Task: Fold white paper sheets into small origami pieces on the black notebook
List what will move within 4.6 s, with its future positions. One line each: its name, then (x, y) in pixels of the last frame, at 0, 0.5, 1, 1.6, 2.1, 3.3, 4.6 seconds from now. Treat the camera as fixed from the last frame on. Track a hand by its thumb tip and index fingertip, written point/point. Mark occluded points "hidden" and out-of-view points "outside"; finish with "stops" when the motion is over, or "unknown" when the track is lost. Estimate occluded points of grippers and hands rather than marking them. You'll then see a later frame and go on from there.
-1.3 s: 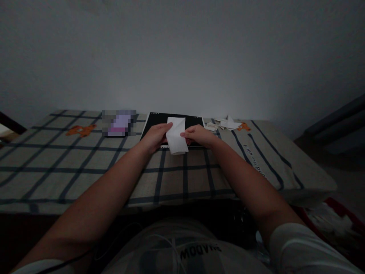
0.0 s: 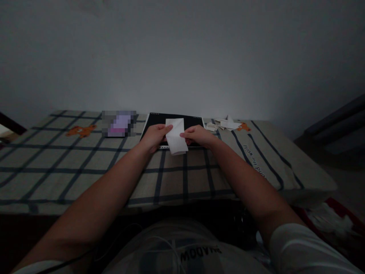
white paper sheet: (176, 136) (178, 139) (179, 140) (179, 140) (181, 135) (178, 128) (177, 121)
right hand: (178, 136)/(183, 140) (182, 128)/(183, 131) (183, 129)/(184, 131) (182, 130)/(183, 132) (186, 125)/(185, 127) (184, 127)/(184, 129) (182, 130)/(184, 131)

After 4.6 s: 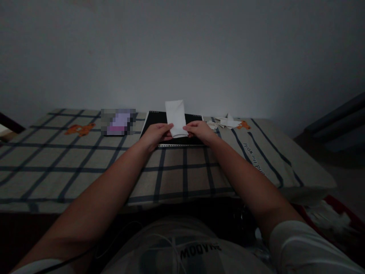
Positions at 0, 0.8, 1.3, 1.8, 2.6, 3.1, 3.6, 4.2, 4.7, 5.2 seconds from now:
white paper sheet: (176, 119) (176, 119) (179, 125) (176, 125) (179, 119) (181, 116) (178, 116) (177, 137) (178, 136) (178, 134)
right hand: (181, 128)/(184, 129) (181, 130)/(184, 131) (183, 129)/(185, 130) (182, 131)/(183, 131) (184, 126)/(185, 127) (185, 123)/(186, 124) (189, 120)/(190, 123) (179, 130)/(177, 131) (182, 128)/(180, 130) (190, 127)/(188, 129)

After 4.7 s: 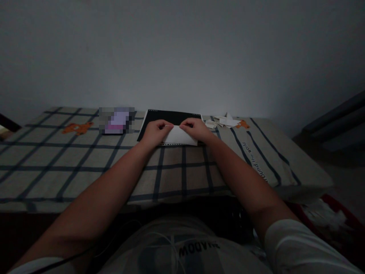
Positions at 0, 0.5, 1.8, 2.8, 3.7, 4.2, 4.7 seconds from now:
left hand: (173, 127)/(173, 128) (168, 125)/(168, 125) (178, 138)/(178, 130) (178, 138)/(169, 127) (180, 138)/(169, 126) (178, 138)/(175, 129) (174, 138)/(174, 128)
right hand: (181, 127)/(179, 130) (189, 126)/(187, 128) (180, 136)/(176, 130) (181, 138)/(184, 138) (181, 137)/(183, 139) (185, 131)/(186, 133) (181, 136)/(179, 138)

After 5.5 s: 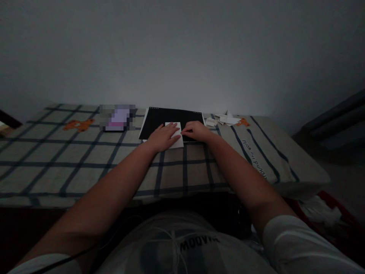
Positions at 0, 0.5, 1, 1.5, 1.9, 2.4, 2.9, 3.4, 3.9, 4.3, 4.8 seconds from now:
white paper sheet: (174, 135) (174, 135) (174, 134) (173, 130) (173, 129) (172, 128) (173, 128) (172, 128) (173, 128) stops
right hand: (183, 134)/(180, 135) (182, 130)/(180, 132) (182, 134)/(181, 135) (181, 133)/(180, 134) (182, 134)/(180, 135) (182, 132)/(180, 133) (182, 132)/(180, 133) (183, 135)/(181, 138) stops

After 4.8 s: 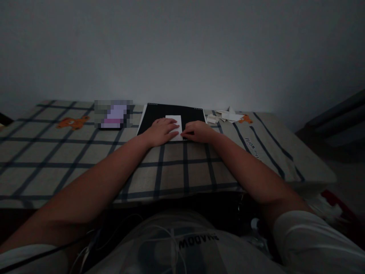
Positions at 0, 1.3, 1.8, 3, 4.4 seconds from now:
right hand: (183, 136)/(182, 138) (184, 131)/(182, 132) (184, 130)/(182, 132) (184, 124)/(181, 125) (186, 136)/(182, 135)

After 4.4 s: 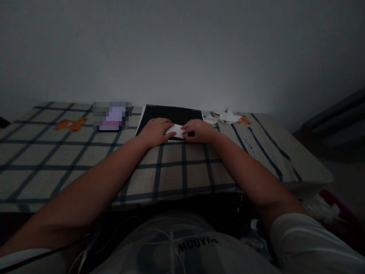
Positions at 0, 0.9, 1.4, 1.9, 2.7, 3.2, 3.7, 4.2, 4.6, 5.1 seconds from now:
white paper sheet: (174, 131) (177, 119) (176, 121) (175, 124) (176, 123) (177, 123) (179, 123) (179, 125) (178, 129) (178, 129)
left hand: (176, 133)/(175, 127) (179, 134)/(180, 129) (176, 133)/(176, 127) (171, 131)/(171, 126) (174, 135)/(172, 129) (171, 125)/(170, 121) (170, 124)/(171, 117) (172, 129)/(173, 120) (173, 130)/(172, 119) (174, 132)/(174, 122)
right hand: (185, 137)/(181, 136) (194, 120)/(193, 122) (186, 129)/(188, 128) (183, 138)/(180, 132) (184, 136)/(182, 135) (183, 130)/(183, 133) (179, 133)/(175, 127) (180, 133)/(176, 132) (183, 135)/(178, 131) (183, 134)/(177, 132)

